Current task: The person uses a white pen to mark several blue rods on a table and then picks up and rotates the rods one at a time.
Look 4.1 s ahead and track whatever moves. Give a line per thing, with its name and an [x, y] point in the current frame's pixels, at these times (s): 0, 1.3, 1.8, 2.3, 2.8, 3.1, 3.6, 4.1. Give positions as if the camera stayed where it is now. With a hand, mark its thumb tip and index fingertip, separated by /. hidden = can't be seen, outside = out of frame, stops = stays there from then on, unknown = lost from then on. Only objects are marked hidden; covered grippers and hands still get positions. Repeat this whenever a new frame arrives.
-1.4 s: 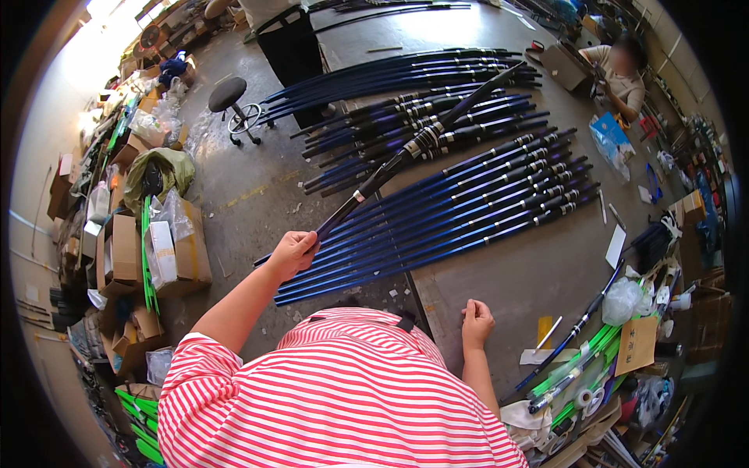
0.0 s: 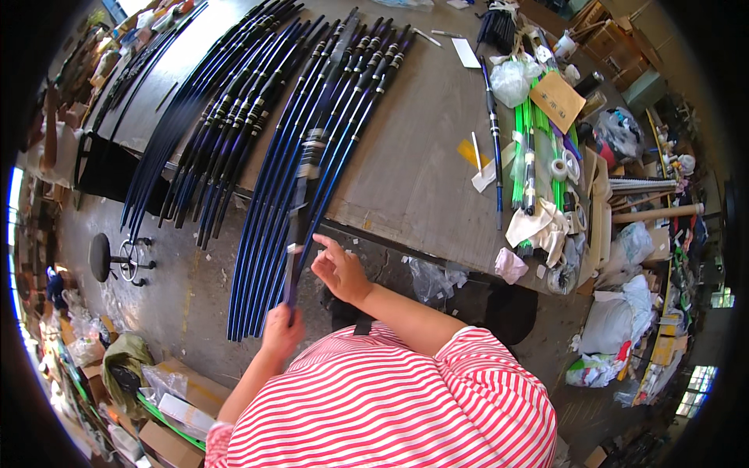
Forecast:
blue telescopic fishing rod: [310, 164] [466, 145] stops
blue telescopic fishing rod: [349, 146] [325, 199] [333, 174] [344, 137] [336, 153] [302, 95] [283, 154] [275, 254]
left hand: [283, 303]/[292, 328] [293, 326]/[283, 317] [268, 343]/[260, 344] [299, 355]/[300, 365] [268, 356]/[261, 364] [253, 310]/[277, 330] [239, 322]/[254, 344] [232, 390]/[247, 408]
right hand: [314, 262]/[323, 237] [372, 143]/[374, 147] [374, 96]/[362, 102] [386, 37]/[375, 55] [399, 27]/[382, 38] [312, 75]/[287, 118] [306, 146]/[278, 137] [337, 129]/[323, 133]

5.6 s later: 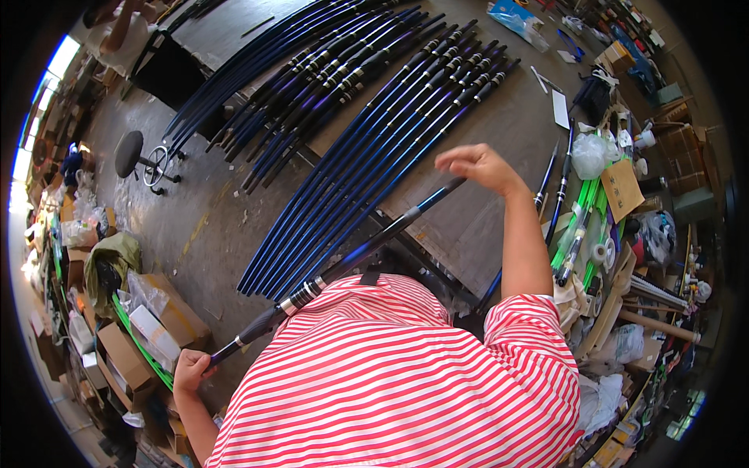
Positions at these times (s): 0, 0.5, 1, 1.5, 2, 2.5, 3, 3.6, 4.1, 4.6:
blue telescopic fishing rod: [328, 278] [333, 299] [560, 190] [573, 185] [563, 182] stops
blue telescopic fishing rod: [399, 175] [399, 175] [399, 175] [399, 175] [413, 165] [405, 172] [428, 163] [425, 120] [375, 118] [330, 226]
left hand: [207, 355]/[212, 371] [138, 268]/[157, 263] [225, 208]/[253, 213] [253, 261]/[265, 265] [299, 298]/[290, 298] [278, 333]/[268, 339] [262, 340]/[254, 345] [293, 291]/[297, 319] [274, 256]/[293, 281] [225, 338]/[230, 358]
right hand: [453, 167]/[444, 154] [448, 300]/[435, 280] [515, 289]/[527, 279] [547, 254]/[561, 255] [451, 147]/[449, 150] [469, 99]/[451, 104] [515, 77]/[499, 88] [454, 102]/[422, 131] [305, 237]/[295, 221] [451, 129]/[426, 130]

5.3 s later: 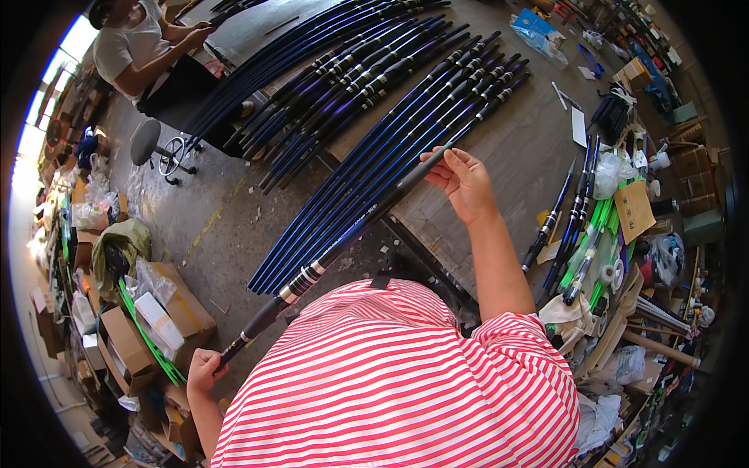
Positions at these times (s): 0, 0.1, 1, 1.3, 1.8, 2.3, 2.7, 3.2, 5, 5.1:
blue telescopic fishing rod: [328, 257] [324, 259] [262, 231] [206, 269] [162, 287] [151, 261] [186, 280] [165, 296] [387, 307] [398, 292]
left hand: [217, 355]/[223, 372] [215, 354]/[221, 371] [147, 302]/[160, 274] [291, 219]/[293, 194] [256, 232]/[263, 222] [210, 230]/[220, 227] [198, 254]/[208, 249] [193, 267]/[202, 260] [404, 319]/[417, 236] [318, 276]/[354, 190]
right hand: [447, 152]/[435, 151] [442, 155]/[428, 155] [392, 173]/[379, 177] [324, 196]/[311, 204] [385, 152]/[345, 171] [347, 198]/[324, 221] [360, 215]/[349, 224] [349, 241]/[346, 228] [422, 276]/[404, 288] [442, 283]/[431, 296]

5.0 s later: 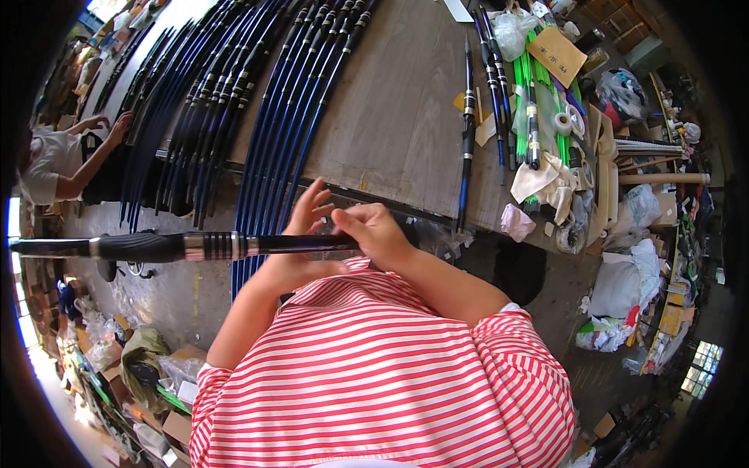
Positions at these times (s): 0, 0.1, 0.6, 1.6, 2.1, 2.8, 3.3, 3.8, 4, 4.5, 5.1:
blue telescopic fishing rod: [205, 246] [240, 235] [318, 238] [418, 88] [432, 94] stops
blue telescopic fishing rod: [316, 117] [316, 117] [316, 117] [316, 117] [316, 130] [322, 142] [331, 123] [268, 79] [250, 71] [256, 171] [251, 248]
left hand: [341, 265]/[316, 182] [225, 264]/[236, 177] [129, 281]/[145, 266] [310, 255]/[311, 249] [287, 272]/[280, 274] [271, 345]/[261, 345] [287, 355]/[282, 364] [216, 273]/[252, 272] [221, 265]/[256, 267] [244, 327]/[262, 339] [246, 390]/[263, 396]
right hand: [338, 214]/[337, 236] [370, 212]/[375, 231] [459, 184]/[450, 202] [411, 103]/[422, 102] [397, 91]/[406, 85] [357, 44]/[344, 52] [371, 12]/[356, 28] [247, 128]/[244, 162] [237, 259]/[224, 244] [271, 165]/[256, 168] [295, 113]/[282, 118]

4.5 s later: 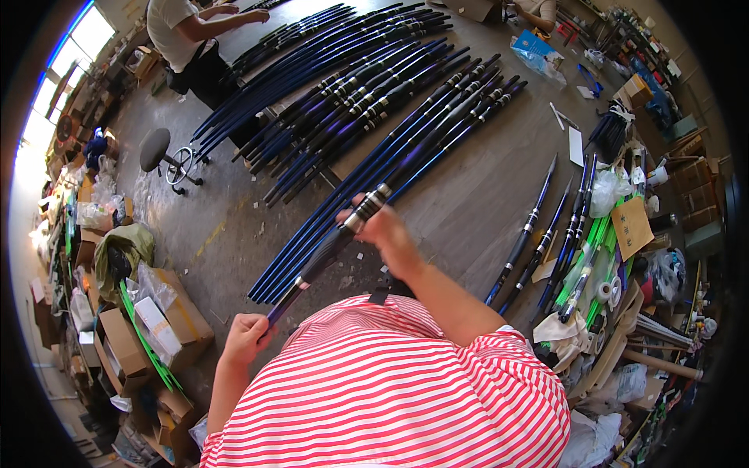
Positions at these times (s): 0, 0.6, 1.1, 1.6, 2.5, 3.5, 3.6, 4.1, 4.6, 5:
blue telescopic fishing rod: [365, 208] [325, 269] [322, 277] [323, 277] [322, 312] [587, 234] [585, 231] [584, 223] stops
blue telescopic fishing rod: [410, 181] [410, 181] [410, 181] [410, 181] [410, 181] [410, 181] [410, 181] [410, 184] [404, 204] [431, 211]
left hand: [265, 319]/[272, 336] [226, 364]/[235, 376] [213, 377]/[223, 387] [210, 378]/[221, 386] [165, 320]/[177, 324] [270, 251]/[277, 253] [283, 268]/[282, 266] [297, 303]/[293, 297] [280, 344]/[271, 338] [291, 380]/[282, 379]
right hand: [379, 211]/[362, 202] [421, 180]/[408, 175] [446, 169]/[436, 168] [453, 166]/[443, 168] [447, 294]/[432, 283] [563, 295]/[569, 294] [562, 292]/[571, 290] [458, 164]/[457, 165] [470, 136]/[459, 138] [510, 120]/[493, 135]

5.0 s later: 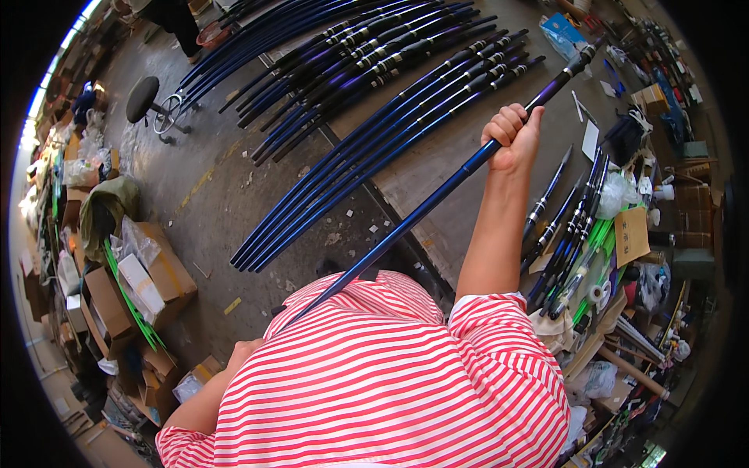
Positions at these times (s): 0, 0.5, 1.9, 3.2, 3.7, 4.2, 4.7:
blue telescopic fishing rod: [442, 193] [443, 201] [326, 247] [327, 264] [327, 292] [333, 298] [584, 220]
left hand: [275, 357]/[265, 354] [260, 334]/[243, 337] [208, 331]/[212, 345] [196, 345]/[203, 354] [190, 341]/[194, 349] [135, 236]/[146, 228] [226, 203]/[240, 198]
right hand: [542, 106]/[522, 119] [569, 124]/[549, 127] [452, 169]/[438, 158] [473, 175]/[475, 160] [484, 174]/[473, 166] [448, 302]/[441, 286] [543, 309]/[543, 301]

